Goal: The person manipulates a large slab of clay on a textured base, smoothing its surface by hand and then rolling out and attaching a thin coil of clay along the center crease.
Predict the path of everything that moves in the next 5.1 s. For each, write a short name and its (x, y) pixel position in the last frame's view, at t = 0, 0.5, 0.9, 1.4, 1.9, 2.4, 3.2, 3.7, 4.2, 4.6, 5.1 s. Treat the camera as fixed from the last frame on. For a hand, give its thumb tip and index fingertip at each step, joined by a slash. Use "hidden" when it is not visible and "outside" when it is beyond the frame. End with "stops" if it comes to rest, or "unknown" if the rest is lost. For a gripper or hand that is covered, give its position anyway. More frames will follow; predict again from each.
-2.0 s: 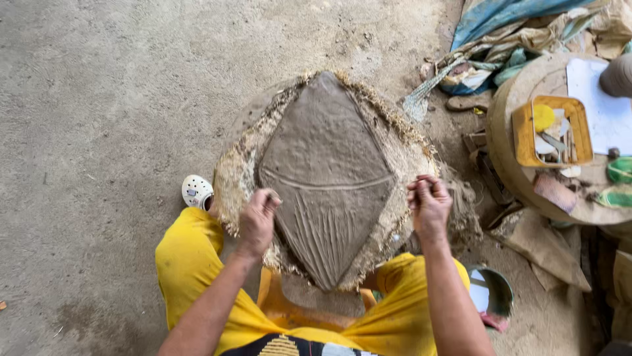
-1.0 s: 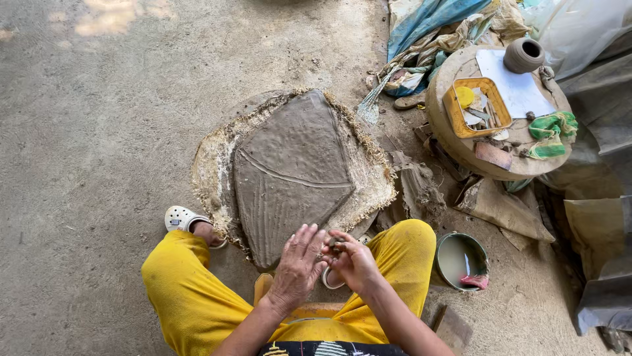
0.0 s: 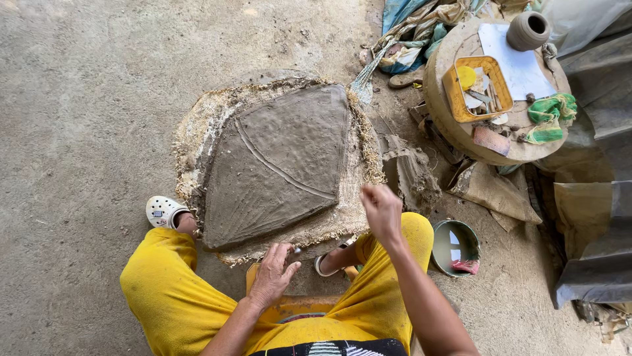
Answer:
hand-worked piece of clay: hidden hidden hidden hidden hidden hidden hidden hidden hidden (301, 242) (315, 239)
left hand: (299, 265)/(293, 251) (295, 263)/(291, 247) (297, 265)/(290, 246) (296, 266)/(289, 248) (286, 242)/(297, 239) (278, 240)/(282, 243) (292, 260)/(285, 244) (287, 257)/(280, 240) (285, 249)/(277, 230) (303, 242)/(308, 236) (319, 246)/(319, 224)
right hand: (363, 195)/(362, 194) (355, 109)/(354, 104) (356, 129)/(356, 130) (346, 177)/(348, 177) (312, 248)/(310, 241) (339, 188)/(336, 185) (294, 104)/(293, 105) (360, 108)/(359, 107) (398, 157)/(396, 152) (435, 219)/(430, 211) (386, 293)/(387, 282)

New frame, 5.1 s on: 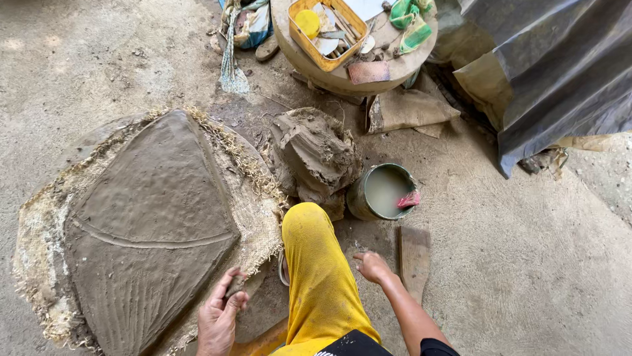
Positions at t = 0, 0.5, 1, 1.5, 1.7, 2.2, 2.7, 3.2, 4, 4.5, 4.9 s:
hand-worked piece of clay: (235, 290) (243, 270) (232, 276) (285, 230) (324, 226) (388, 194) (387, 189) (387, 184) hidden hidden (351, 189)
left hand: (242, 294)/(234, 270) (244, 283)/(238, 258) (229, 290)/(238, 277) (279, 240)/(286, 225) (319, 220)/(318, 203) (330, 225)/(324, 205) (329, 239)/(328, 228) (329, 239)/(332, 226) (332, 241)/(335, 227) (332, 245)/(335, 229) (340, 248)/(338, 234)
right hand: (355, 269)/(353, 257) (350, 244)/(349, 232) (356, 229)/(356, 221) (339, 210)/(336, 193) (328, 221)/(320, 202) (390, 196)/(391, 190) (386, 191)/(387, 190) (389, 186)/(391, 185) (331, 164)/(332, 125) (342, 165)/(343, 139) (344, 190)/(353, 187)

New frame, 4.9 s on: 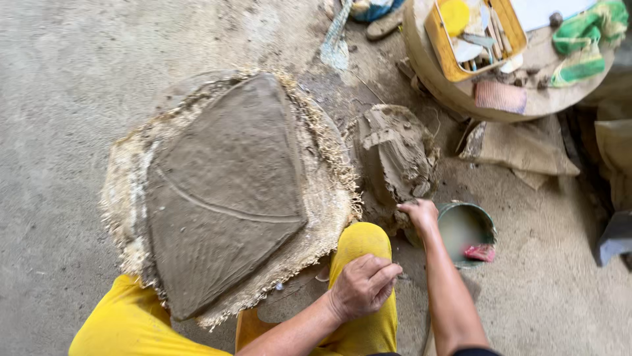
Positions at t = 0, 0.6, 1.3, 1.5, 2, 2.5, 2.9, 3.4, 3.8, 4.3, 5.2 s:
hand-worked piece of clay: (408, 206) (344, 239) (201, 314) (181, 314) (133, 314) (143, 307) (149, 305) (158, 302) (177, 291) (160, 290) (233, 301)
left hand: (393, 282)/(398, 270) (287, 271)/(291, 246) (169, 311)/(208, 272) (148, 312)/(184, 274) (100, 316)/(131, 277) (116, 302)/(142, 272) (130, 295)/(145, 280) (150, 288)/(154, 283) (160, 279)/(170, 271) (117, 298)/(152, 270) (235, 322)/(242, 291)
right hand: (401, 204)/(410, 204) (383, 291)/(377, 275) (446, 221)/(455, 217) (463, 203)/(468, 200) (279, 196)/(270, 195) (166, 160)/(154, 153) (195, 188)/(182, 174) (295, 199)/(296, 193) (170, 191)/(171, 178) (230, 214)/(217, 198) (257, 303)/(251, 280)

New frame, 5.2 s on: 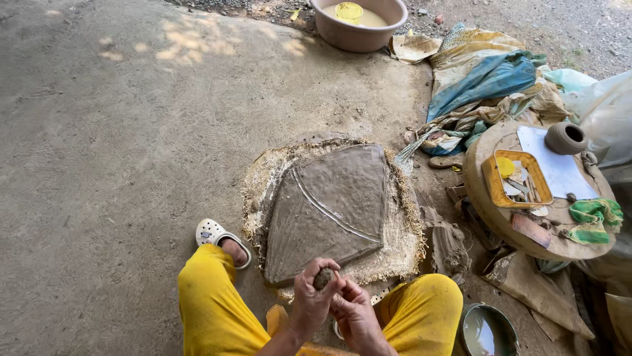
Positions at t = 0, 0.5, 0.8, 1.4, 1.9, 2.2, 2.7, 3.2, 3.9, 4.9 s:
hand-worked piece of clay: (324, 279) (325, 284) (351, 297) (359, 322) (339, 288) (332, 295) (343, 293) (361, 304) (371, 295) (372, 289)
left hand: (344, 278)/(338, 270) (349, 291)/(324, 241) (365, 303)/(335, 253) (354, 347)/(368, 299) (348, 307)/(343, 270) (340, 270)/(331, 252) (288, 295)/(309, 234) (378, 317)/(359, 270) (375, 305)/(367, 270) (398, 311)/(388, 246)
right hand: (334, 294)/(331, 277) (335, 297)/(328, 281) (343, 309)/(342, 285) (356, 328)/(349, 305) (352, 314)/(347, 291) (350, 315)/(344, 294) (360, 316)/(353, 299) (357, 328)/(352, 302) (386, 303)/(383, 289) (379, 312)/(374, 307)

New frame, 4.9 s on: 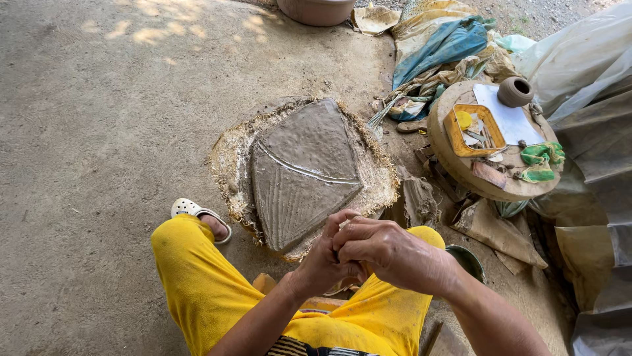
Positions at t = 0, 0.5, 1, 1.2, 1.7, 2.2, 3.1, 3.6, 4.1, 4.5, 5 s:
hand-worked piece of clay: (346, 249) (350, 262) (356, 260) (356, 260) (358, 253) (353, 247) (355, 242) (358, 242) (363, 237) (364, 232) (370, 219)
left hand: (373, 270)/(357, 210) (369, 291)/(372, 233) (369, 281)/(366, 267) (367, 290)/(365, 268) (368, 288)/(360, 233) (375, 256)/(357, 222) (376, 259)/(360, 205) (372, 273)/(364, 223) (376, 264)/(369, 233) (368, 260)/(358, 235) (349, 249)/(349, 241)
right hand: (352, 268)/(346, 262) (364, 264)/(353, 261) (370, 258)/(360, 252) (372, 255)/(361, 250) (378, 244)/(373, 241) (356, 247)/(346, 237) (359, 243)/(353, 234) (368, 228)/(353, 219) (379, 221)/(369, 210) (389, 217)/(375, 204) (407, 192)/(401, 178)

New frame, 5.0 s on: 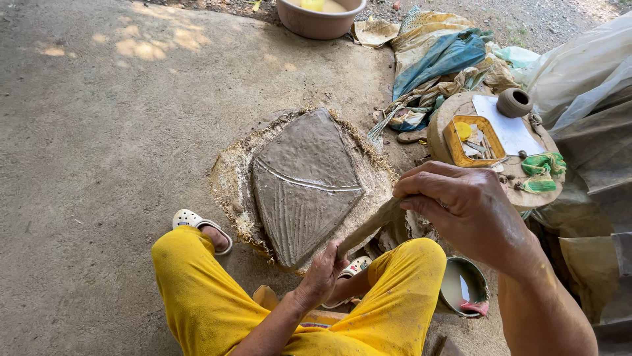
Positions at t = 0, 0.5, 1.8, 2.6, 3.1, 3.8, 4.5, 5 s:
hand-worked piece of clay: (368, 228) (373, 228) (368, 241) (371, 248) (382, 244) (327, 202) (309, 200) (310, 200)
left hand: (348, 258)/(347, 249) (343, 255)/(349, 241) (367, 266)/(361, 249) (375, 289)/(362, 241) (373, 276)/(359, 252) (275, 193)/(280, 191) (273, 188)/(276, 183) (271, 184)/(270, 180)
right hand: (404, 203)/(398, 190) (404, 211)/(397, 198) (365, 240)/(362, 237) (379, 235)/(368, 227) (406, 218)/(390, 214) (371, 189)/(369, 186) (339, 182)/(340, 178) (340, 182)/(341, 178)

